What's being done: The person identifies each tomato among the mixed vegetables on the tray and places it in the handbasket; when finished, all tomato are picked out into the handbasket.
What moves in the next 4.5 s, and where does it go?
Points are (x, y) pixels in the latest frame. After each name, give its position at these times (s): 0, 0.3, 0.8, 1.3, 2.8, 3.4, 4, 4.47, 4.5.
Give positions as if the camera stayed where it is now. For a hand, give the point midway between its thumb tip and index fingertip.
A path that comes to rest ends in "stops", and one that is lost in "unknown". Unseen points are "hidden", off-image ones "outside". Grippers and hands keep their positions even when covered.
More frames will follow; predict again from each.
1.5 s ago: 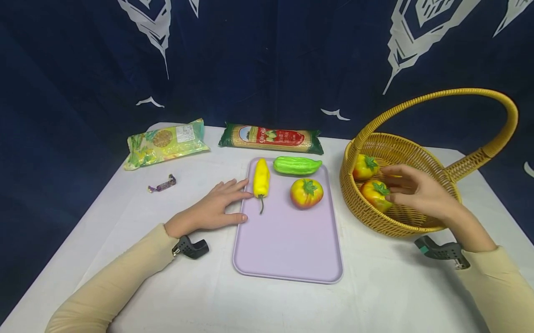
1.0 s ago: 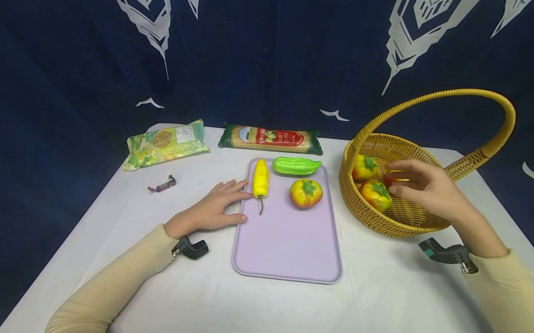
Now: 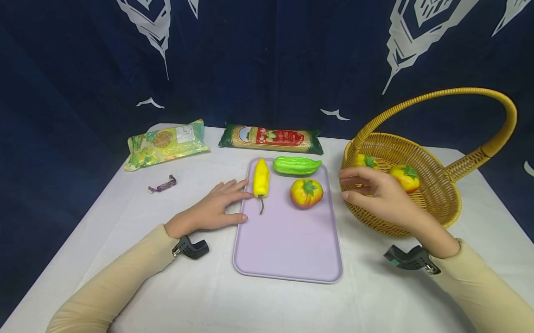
right hand: (346, 186) (333, 189) (319, 192) (311, 192) stops

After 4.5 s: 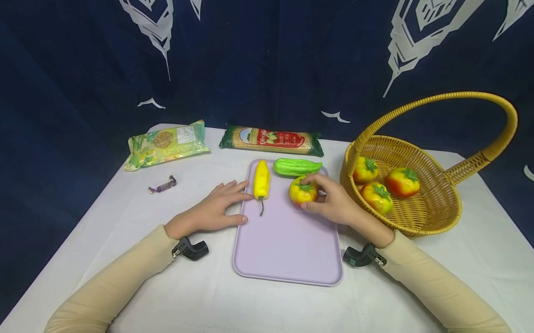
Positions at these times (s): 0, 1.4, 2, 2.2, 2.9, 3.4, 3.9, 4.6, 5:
yellow-red tomato: (304, 191) (342, 192) (375, 191) (387, 192) (411, 194) (415, 197) (411, 198) (407, 192) (404, 189)
yellow-red tomato: (402, 182) (402, 182) (402, 182) (402, 182) (402, 182) (402, 182) (402, 182) (400, 172) (399, 168)
right hand: (307, 195) (349, 197) (385, 194) (396, 193) (420, 193) (421, 195) (418, 196) (411, 189) (408, 187)

